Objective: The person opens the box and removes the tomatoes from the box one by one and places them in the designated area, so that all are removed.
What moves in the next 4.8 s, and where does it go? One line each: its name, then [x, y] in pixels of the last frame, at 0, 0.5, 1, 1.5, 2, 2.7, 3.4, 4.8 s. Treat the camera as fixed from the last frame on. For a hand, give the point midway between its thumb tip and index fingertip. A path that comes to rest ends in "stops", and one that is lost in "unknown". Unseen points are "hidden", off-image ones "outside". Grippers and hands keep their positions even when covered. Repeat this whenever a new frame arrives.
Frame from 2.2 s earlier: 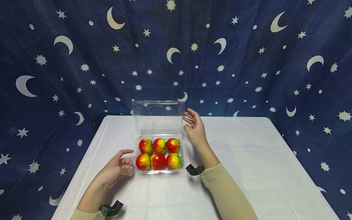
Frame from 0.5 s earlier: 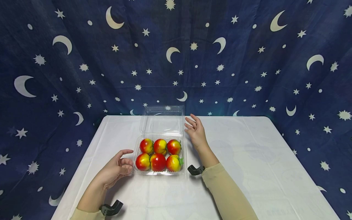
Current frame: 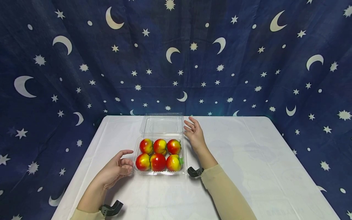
left hand: [133, 161] [133, 161] [133, 161] [133, 159] [134, 156] stops
right hand: [188, 125] [188, 127] [192, 129] [193, 130] [192, 133] [188, 138] [182, 140] [173, 143]

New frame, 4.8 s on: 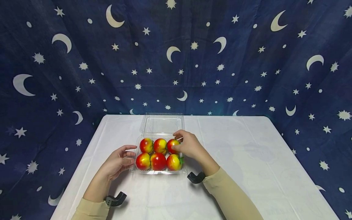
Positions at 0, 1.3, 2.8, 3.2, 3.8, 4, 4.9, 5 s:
red and yellow tomato: [174, 146] [173, 146] [178, 139] [183, 136] [189, 135] [191, 135] [197, 136] [197, 136]
right hand: [174, 142] [173, 145] [181, 136] [187, 134] [194, 132] [196, 132] [202, 134] [202, 134]

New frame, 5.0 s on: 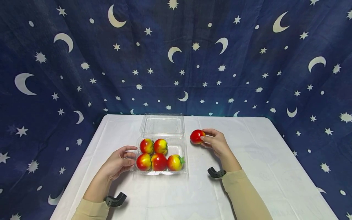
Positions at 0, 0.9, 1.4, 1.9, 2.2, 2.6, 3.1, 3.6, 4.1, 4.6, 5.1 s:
right hand: [203, 135] [206, 136] [209, 136] [212, 137] [215, 137] [217, 137] [217, 138] [213, 139] [206, 142] [197, 142] [189, 141]

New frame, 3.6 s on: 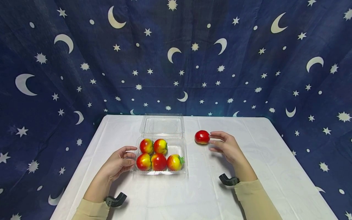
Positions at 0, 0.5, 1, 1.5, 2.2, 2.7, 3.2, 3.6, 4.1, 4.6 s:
right hand: [212, 138] [205, 142] [197, 142] [189, 141] [179, 140] [171, 141] [166, 140] [164, 142] [161, 142] [161, 143]

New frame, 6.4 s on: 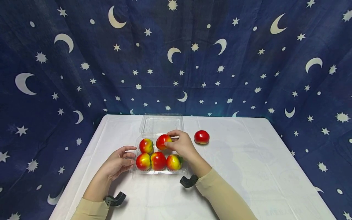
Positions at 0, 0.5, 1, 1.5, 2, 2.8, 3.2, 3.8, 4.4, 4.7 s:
red and yellow tomato: [164, 142] [167, 143] [171, 142] [176, 142] [183, 140] [199, 136] [206, 134] [213, 134] [218, 134] [219, 135]
right hand: [166, 140] [169, 140] [174, 140] [180, 140] [188, 139] [205, 136] [213, 134] [219, 134] [224, 133] [224, 134]

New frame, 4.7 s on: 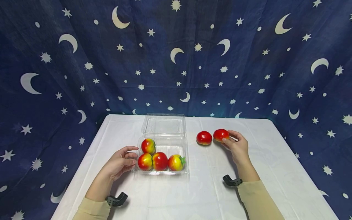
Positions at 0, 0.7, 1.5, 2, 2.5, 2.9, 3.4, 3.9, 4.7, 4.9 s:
right hand: [227, 135] [226, 136] [227, 138] [226, 140] [229, 142] [231, 140] [224, 138] [210, 138] [187, 139] [182, 139]

